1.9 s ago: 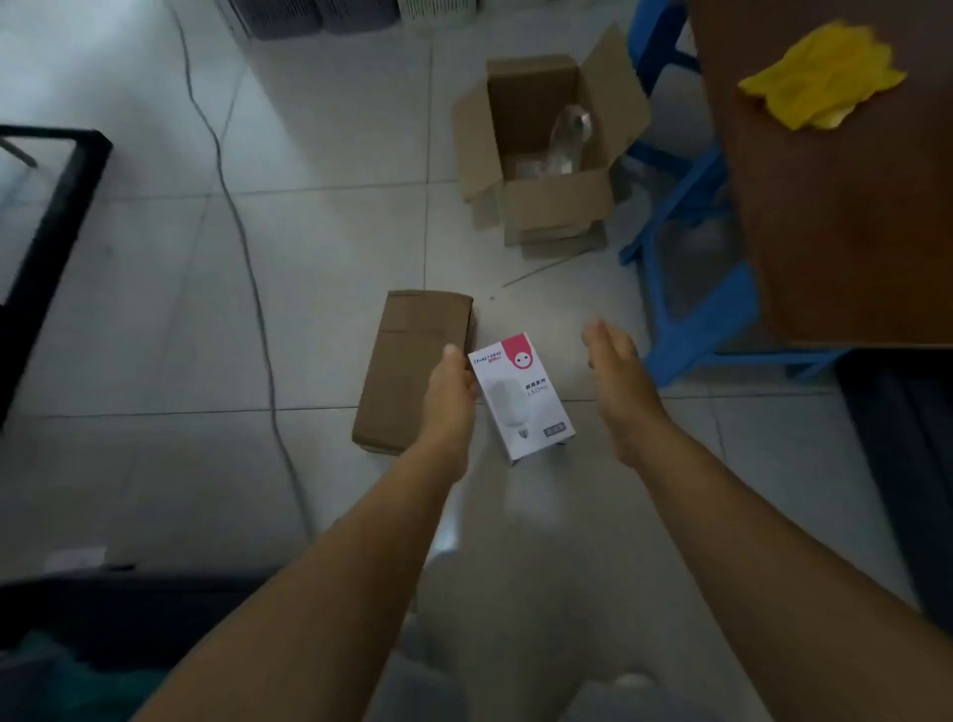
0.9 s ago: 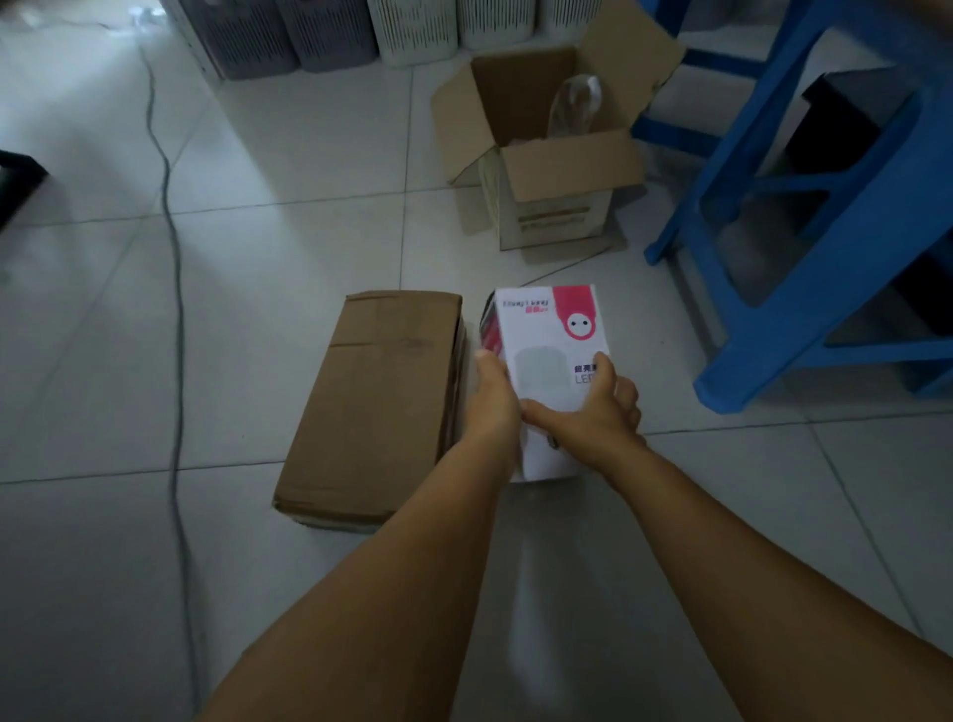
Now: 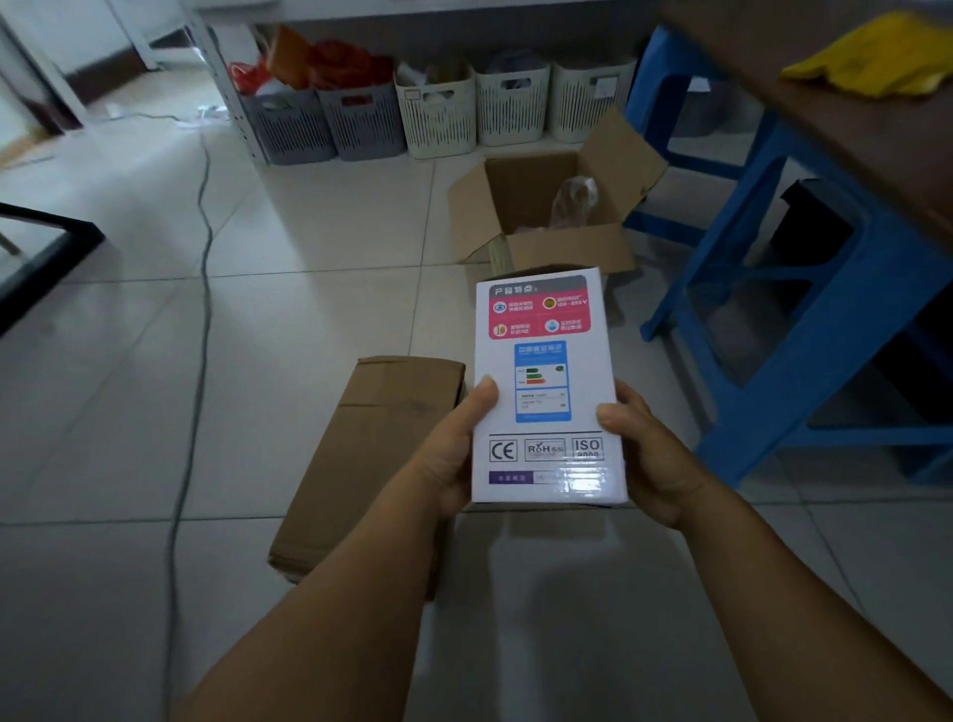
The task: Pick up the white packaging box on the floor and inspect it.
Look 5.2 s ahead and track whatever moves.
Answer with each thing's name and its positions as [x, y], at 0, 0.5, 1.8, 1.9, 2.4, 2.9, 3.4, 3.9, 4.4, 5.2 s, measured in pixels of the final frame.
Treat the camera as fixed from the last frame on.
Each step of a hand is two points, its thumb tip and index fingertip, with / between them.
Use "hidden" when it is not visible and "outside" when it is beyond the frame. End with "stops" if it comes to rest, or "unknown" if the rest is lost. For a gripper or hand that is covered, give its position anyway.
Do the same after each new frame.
white and pink light bulb box: [546, 387] [521, 394] [565, 377] [565, 377] [542, 371] [545, 361] [539, 361] [540, 365] stops
left hand: [491, 392]/[523, 406] [542, 386]/[463, 355] [525, 369]/[507, 365] [522, 376]/[504, 366] [503, 373]/[489, 364] [500, 372]/[488, 356] [501, 368]/[486, 356] [500, 369]/[486, 356] [501, 373]/[487, 359] [511, 372]/[492, 366]
right hand: [572, 416]/[578, 389] [574, 383]/[598, 339] [620, 357]/[597, 338] [607, 353]/[593, 339] [524, 406]/[559, 311] [528, 411]/[524, 373] [552, 395]/[545, 368] [572, 386]/[560, 368] [594, 375]/[578, 369] [555, 396]/[597, 335]

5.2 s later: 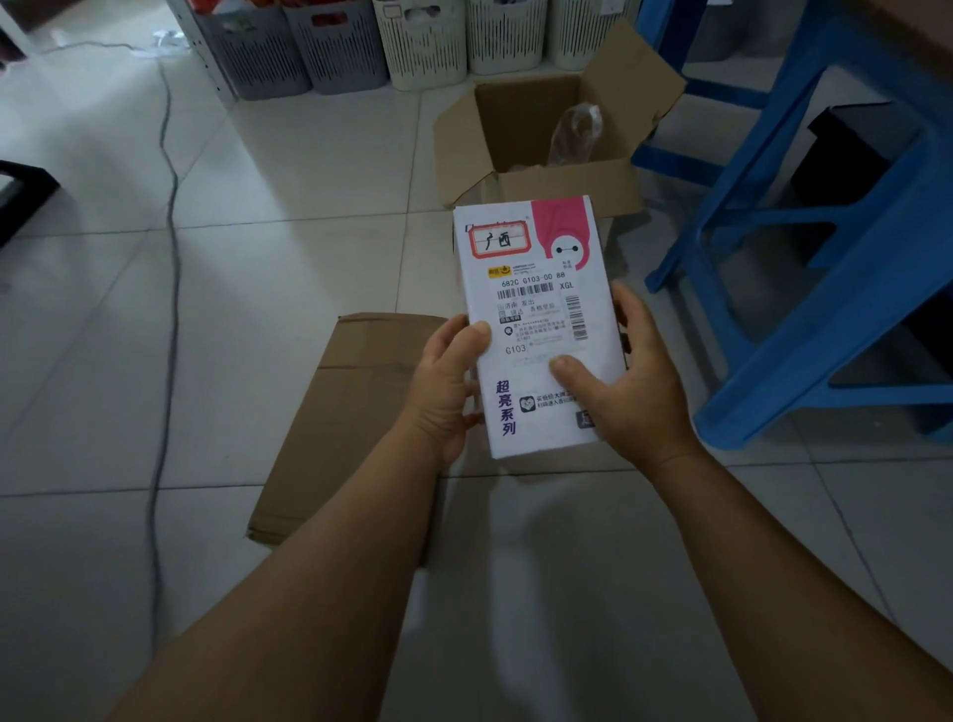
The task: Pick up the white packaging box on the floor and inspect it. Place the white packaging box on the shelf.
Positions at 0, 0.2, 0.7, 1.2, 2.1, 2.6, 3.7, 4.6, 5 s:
white and pink light bulb box: [541, 326] [551, 341] outside hidden hidden hidden hidden hidden hidden
left hand: [502, 332]/[483, 324] [518, 338]/[487, 344] unknown
right hand: [552, 358]/[601, 287] [570, 373]/[610, 303] unknown

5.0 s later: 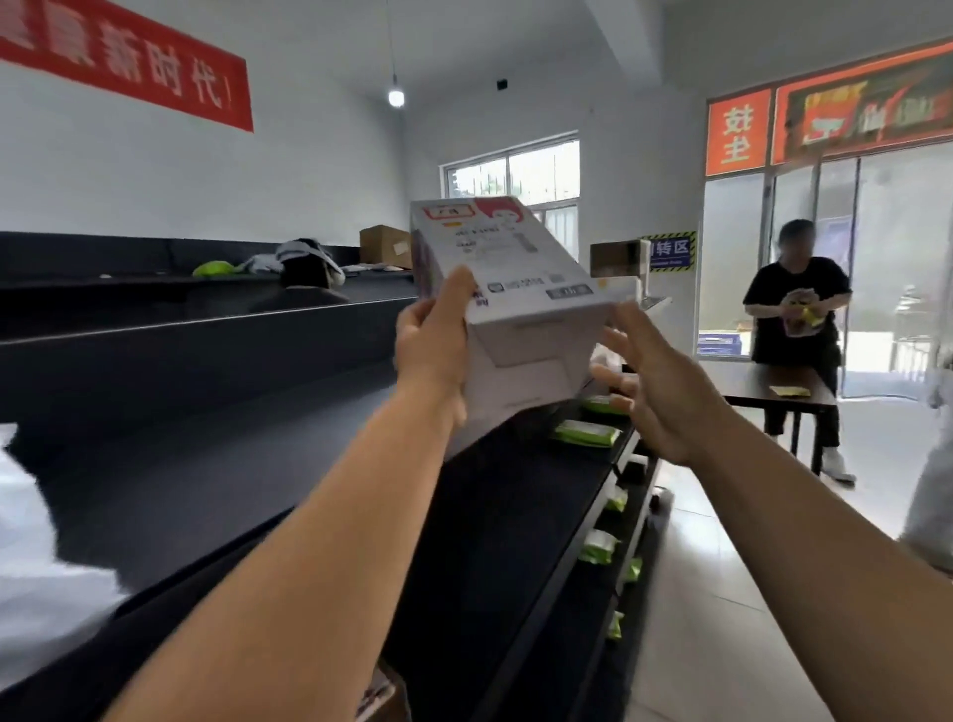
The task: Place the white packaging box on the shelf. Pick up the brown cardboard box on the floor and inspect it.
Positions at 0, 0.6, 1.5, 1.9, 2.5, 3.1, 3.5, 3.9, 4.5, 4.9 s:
white and pink light bulb box: [514, 310] [466, 322] [469, 336] [469, 336] hidden hidden hidden hidden hidden hidden
left hand: [469, 270]/[463, 297] [421, 277]/[415, 319] [412, 267]/[380, 301] [262, 335]/[237, 355] unknown
right hand: [621, 296]/[590, 297] [503, 276]/[492, 280] [500, 267]/[493, 264] [444, 304]/[410, 353] unknown

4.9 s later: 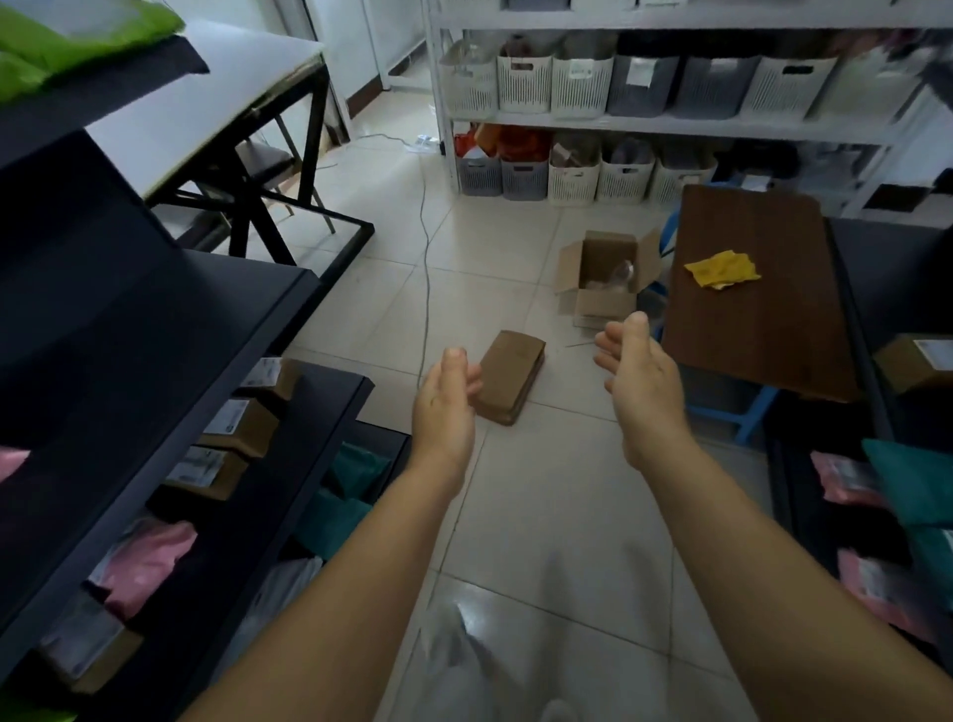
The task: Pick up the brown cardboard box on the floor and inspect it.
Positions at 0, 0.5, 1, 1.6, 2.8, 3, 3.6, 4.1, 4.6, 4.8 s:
taped brown cardboard box: [508, 377] [508, 377] [508, 377] [506, 377] [537, 376] [543, 378] [555, 380] [547, 358] [549, 351] [547, 342]
left hand: [451, 348]/[472, 351] [441, 252]/[456, 259] [461, 310]/[465, 323] [482, 369]/[469, 372] [520, 371]/[512, 370] [518, 360]/[522, 368] [525, 356]/[542, 373] [511, 358]/[519, 368] [519, 359]/[523, 364] [517, 356]/[513, 352]
right hand: [638, 314]/[602, 323] [543, 244]/[524, 257] [534, 305]/[521, 319] [527, 366]/[527, 374] [539, 362]/[547, 376] [532, 358]/[559, 367] [538, 374]/[573, 368] [557, 365]/[552, 364] [558, 364]/[555, 359] [555, 356]/[570, 340]

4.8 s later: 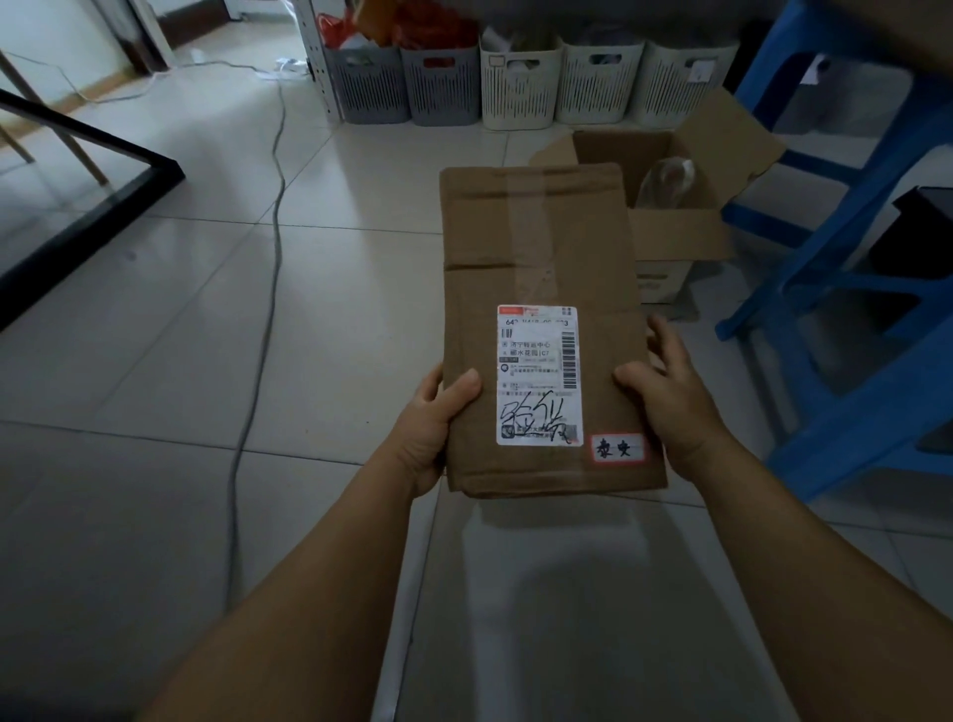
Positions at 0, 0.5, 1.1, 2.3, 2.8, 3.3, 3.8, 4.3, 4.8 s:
taped brown cardboard box: [548, 330] [516, 309] [528, 308] [521, 306] [520, 307] [522, 307] [522, 314] [530, 298] outside
left hand: [486, 377]/[467, 365] [465, 370]/[437, 350] [471, 370]/[445, 347] [471, 368]/[441, 347] [470, 369]/[437, 347] [472, 369]/[443, 351] [469, 374]/[444, 355] [481, 350]/[436, 345] outside/[305, 7]
right hand: [613, 364]/[636, 313] [525, 404]/[542, 330] [496, 431]/[501, 360] [525, 414]/[527, 365] [531, 409]/[534, 363] [529, 413]/[526, 377] [541, 399]/[541, 370] [574, 326]/[633, 284] outside

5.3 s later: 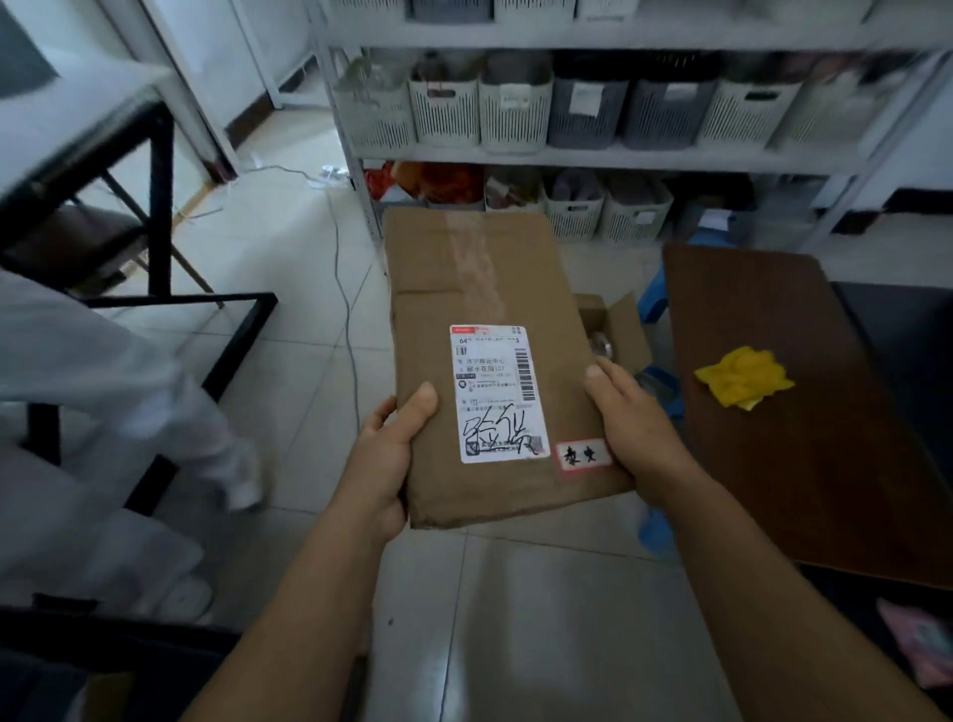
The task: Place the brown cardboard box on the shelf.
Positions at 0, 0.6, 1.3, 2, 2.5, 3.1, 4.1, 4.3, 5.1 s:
taped brown cardboard box: [499, 368] [524, 324] hidden hidden hidden hidden hidden hidden hidden
left hand: [443, 386]/[420, 398] [385, 394]/[380, 382] unknown
right hand: [589, 363]/[577, 349] [669, 258]/[615, 316] unknown

